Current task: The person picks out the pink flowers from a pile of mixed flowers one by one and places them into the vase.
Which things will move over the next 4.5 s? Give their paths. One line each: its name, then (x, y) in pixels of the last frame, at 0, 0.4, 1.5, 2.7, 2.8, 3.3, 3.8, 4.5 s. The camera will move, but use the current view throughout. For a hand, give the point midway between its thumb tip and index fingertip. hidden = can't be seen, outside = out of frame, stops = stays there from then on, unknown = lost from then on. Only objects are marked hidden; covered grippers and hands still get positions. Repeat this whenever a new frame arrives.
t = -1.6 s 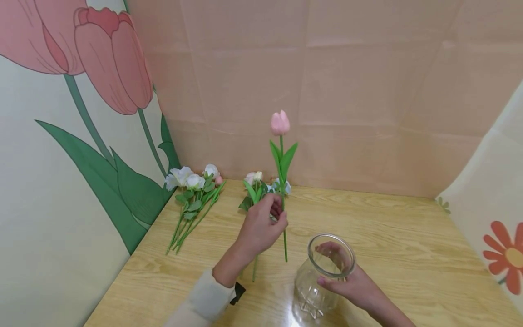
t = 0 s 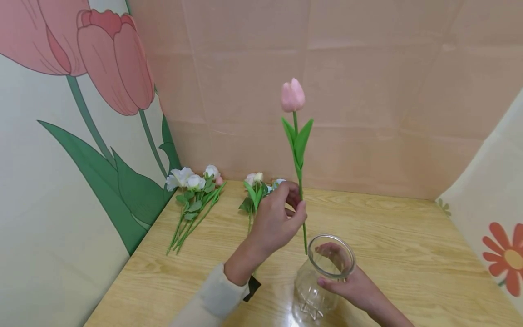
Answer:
pink tulip: (300, 167) (303, 168) (317, 183) (330, 205) (330, 207) (332, 213) (337, 218) (339, 222)
left hand: (316, 200) (320, 200) (331, 211) (339, 233) (339, 234) (340, 237) (342, 242) (344, 247)

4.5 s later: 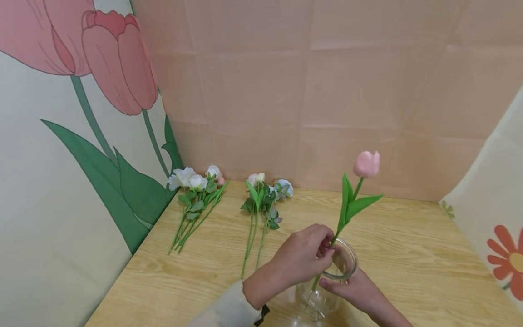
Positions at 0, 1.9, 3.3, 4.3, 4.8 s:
pink tulip: (342, 223) (333, 240) stops
left hand: (346, 248) (342, 243) (307, 225) (292, 222) (281, 218)

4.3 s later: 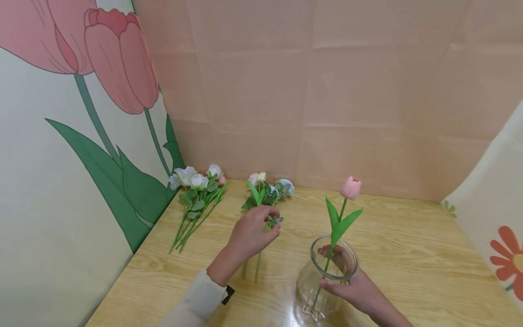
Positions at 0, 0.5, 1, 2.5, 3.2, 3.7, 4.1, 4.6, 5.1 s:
left hand: (293, 221) (283, 218) (275, 215) (257, 211) (248, 212) (242, 212) (238, 210) (231, 212) (229, 214)

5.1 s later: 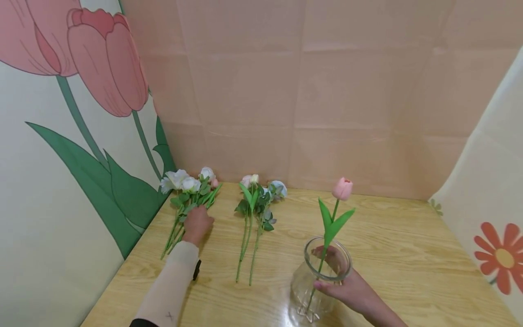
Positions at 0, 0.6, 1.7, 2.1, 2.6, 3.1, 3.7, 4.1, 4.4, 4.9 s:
pink tulip: (208, 203) (209, 204) (214, 207) (214, 206) (216, 201) (220, 197) (232, 197) (241, 197) (246, 198) (255, 200)
left hand: (222, 217) (218, 215) (223, 217) (223, 215) (224, 211) (230, 207) (244, 203) (253, 204) (258, 205) (267, 209)

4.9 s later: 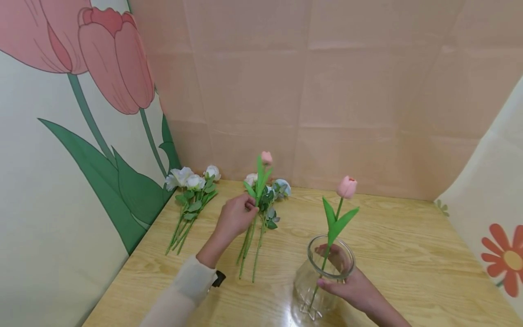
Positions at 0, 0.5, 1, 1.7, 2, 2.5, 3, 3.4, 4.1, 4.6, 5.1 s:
pink tulip: (257, 197) (266, 195) (273, 196) (285, 193) (289, 190) (292, 180) (295, 173) (300, 170) (309, 176) (316, 187) (319, 195)
left hand: (271, 207) (279, 208) (286, 209) (299, 209) (304, 206) (309, 196) (314, 189) (319, 186) (327, 192) (333, 202) (336, 210)

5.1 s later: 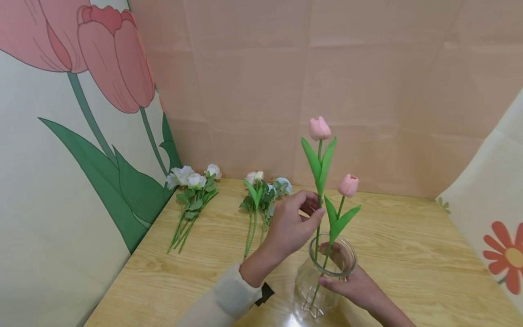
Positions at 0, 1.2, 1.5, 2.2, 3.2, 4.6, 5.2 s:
pink tulip: (320, 193) (328, 215) (329, 218) (337, 231) (347, 253) stops
left hand: (337, 208) (339, 230) (340, 235) (344, 247) (344, 252) (319, 232) (288, 223)

